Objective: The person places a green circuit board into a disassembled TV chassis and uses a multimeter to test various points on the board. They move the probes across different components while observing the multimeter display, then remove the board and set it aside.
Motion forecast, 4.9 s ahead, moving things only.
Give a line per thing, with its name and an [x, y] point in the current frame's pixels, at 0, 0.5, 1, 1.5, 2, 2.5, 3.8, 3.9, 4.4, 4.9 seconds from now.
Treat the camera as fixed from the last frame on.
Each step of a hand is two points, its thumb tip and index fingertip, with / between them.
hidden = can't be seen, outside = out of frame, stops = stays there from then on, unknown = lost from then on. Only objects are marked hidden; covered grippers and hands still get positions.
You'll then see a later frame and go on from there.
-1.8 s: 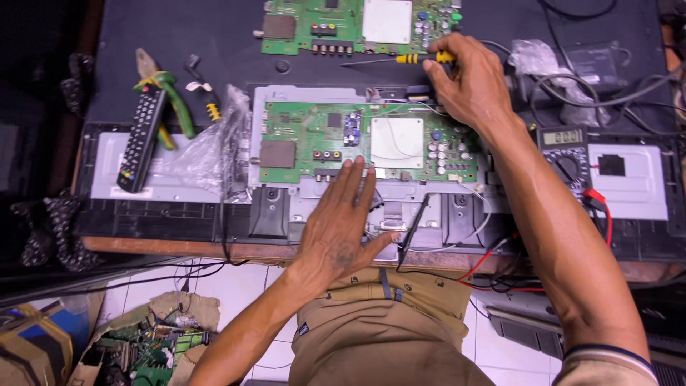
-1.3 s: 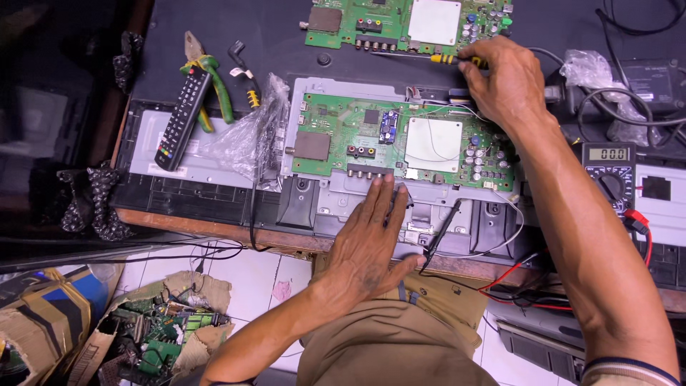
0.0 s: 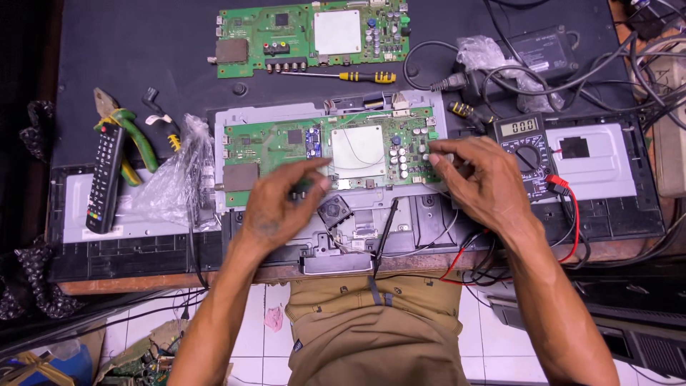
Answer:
left hand: [325, 186]/[330, 167] [327, 113]/[337, 106] [325, 116]/[335, 114] [327, 123]/[333, 114] [328, 123]/[332, 116] [329, 123]/[330, 114] [327, 123]/[332, 117] [328, 124]/[332, 116] [327, 124]/[331, 112] [327, 125]/[330, 109]
right hand: [434, 157]/[427, 145] [426, 184]/[421, 169] [426, 186]/[419, 172] [420, 184]/[414, 170] [419, 184]/[412, 170] [423, 186]/[416, 171] [426, 142]/[422, 128] [429, 126]/[416, 115] [410, 104]/[394, 99] [400, 111]/[391, 108]

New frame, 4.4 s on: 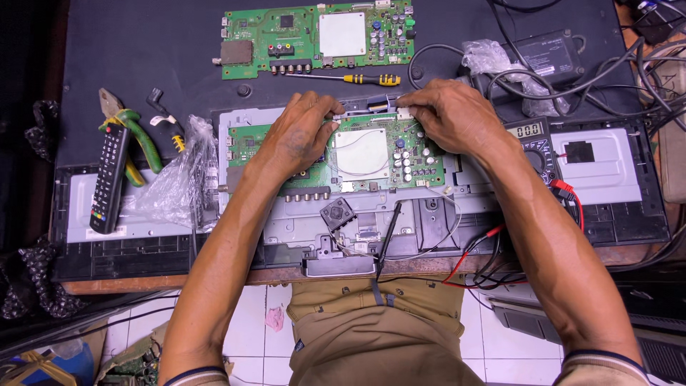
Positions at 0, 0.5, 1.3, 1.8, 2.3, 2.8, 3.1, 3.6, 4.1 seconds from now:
right hand: [417, 108]/[400, 103] [406, 115]/[397, 112] [414, 116]/[397, 110] [407, 100]/[398, 103] [405, 98]/[402, 101] [410, 99]/[398, 105] [403, 102]/[395, 108] [405, 104]/[398, 106] [406, 121]/[400, 109]

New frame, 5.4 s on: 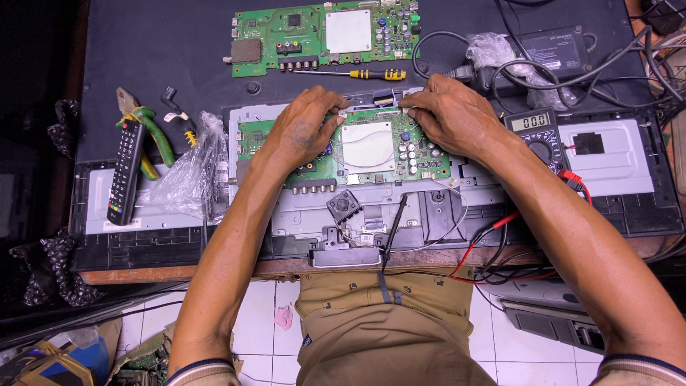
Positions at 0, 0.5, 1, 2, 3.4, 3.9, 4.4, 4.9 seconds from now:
right hand: [412, 110]/[404, 106] [412, 110]/[402, 105] [412, 109]/[402, 106] [344, 98]/[329, 101] [338, 111]/[332, 105] stops

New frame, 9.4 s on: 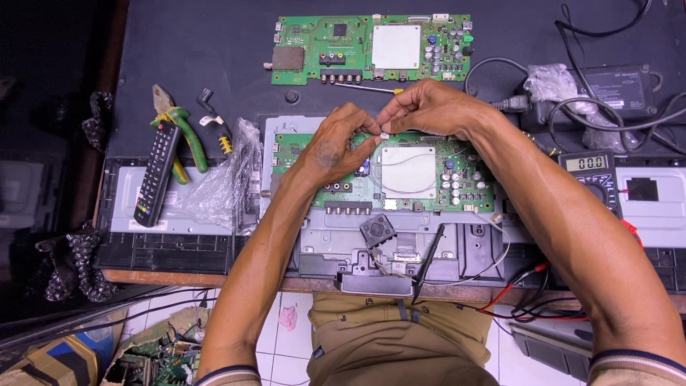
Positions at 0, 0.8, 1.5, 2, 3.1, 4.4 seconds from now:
black digital multimeter: [596, 187] [596, 187] [596, 187] [596, 187] [596, 187] [553, 182]
red multimeter probe: hidden hidden [575, 251] [575, 251] [456, 264] [410, 265]
left hand: [376, 141]/[377, 133] [372, 147]/[372, 130] [373, 138]/[379, 123] [394, 246]/[388, 226] [456, 299]/[458, 277] [419, 297]/[418, 290]
right hand: [383, 135]/[375, 127] [395, 145]/[392, 146] [403, 177]/[396, 165] [512, 279]/[510, 265] [517, 258]/[531, 250] [535, 242]/[616, 199]

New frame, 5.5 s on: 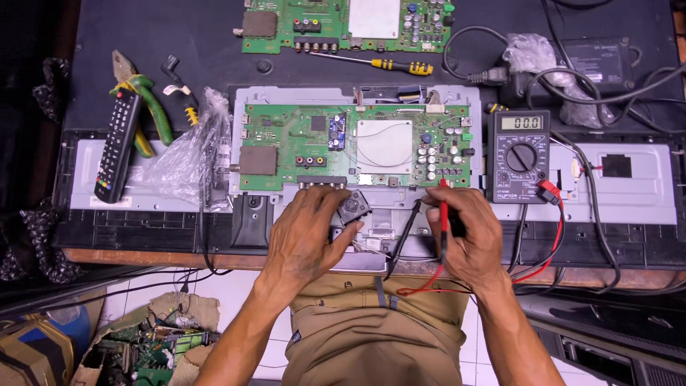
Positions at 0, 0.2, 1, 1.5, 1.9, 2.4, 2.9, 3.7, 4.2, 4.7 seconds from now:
red multimeter probe: [444, 220] [450, 219] [556, 219] [456, 265] [411, 255] [421, 261] [406, 252] [446, 234] [445, 235] [417, 253]
black multimeter probe: [405, 231] [405, 231] [405, 231] [405, 231] [405, 231] [415, 228] [281, 212] [259, 194] [267, 190] [261, 191]
small black square button module: [353, 207] [353, 206] [332, 205] [358, 204] [362, 202] [370, 209] [365, 207] stops
left hand: [356, 224]/[348, 195] [353, 222]/[346, 194] [350, 212]/[329, 176] [375, 213]/[357, 175] [376, 213]/[371, 182] [384, 225]/[385, 203] [290, 200]/[307, 178] [268, 188]/[277, 178] [279, 181]/[286, 174] [278, 181]/[286, 180]
right hand: [430, 211]/[427, 193] [432, 211]/[430, 194] [578, 225]/[557, 201] [449, 243]/[436, 231] [421, 257]/[403, 241] [414, 272]/[400, 263] [381, 251]/[372, 233] [421, 221]/[410, 203] [420, 222]/[408, 200] [404, 236]/[385, 226]

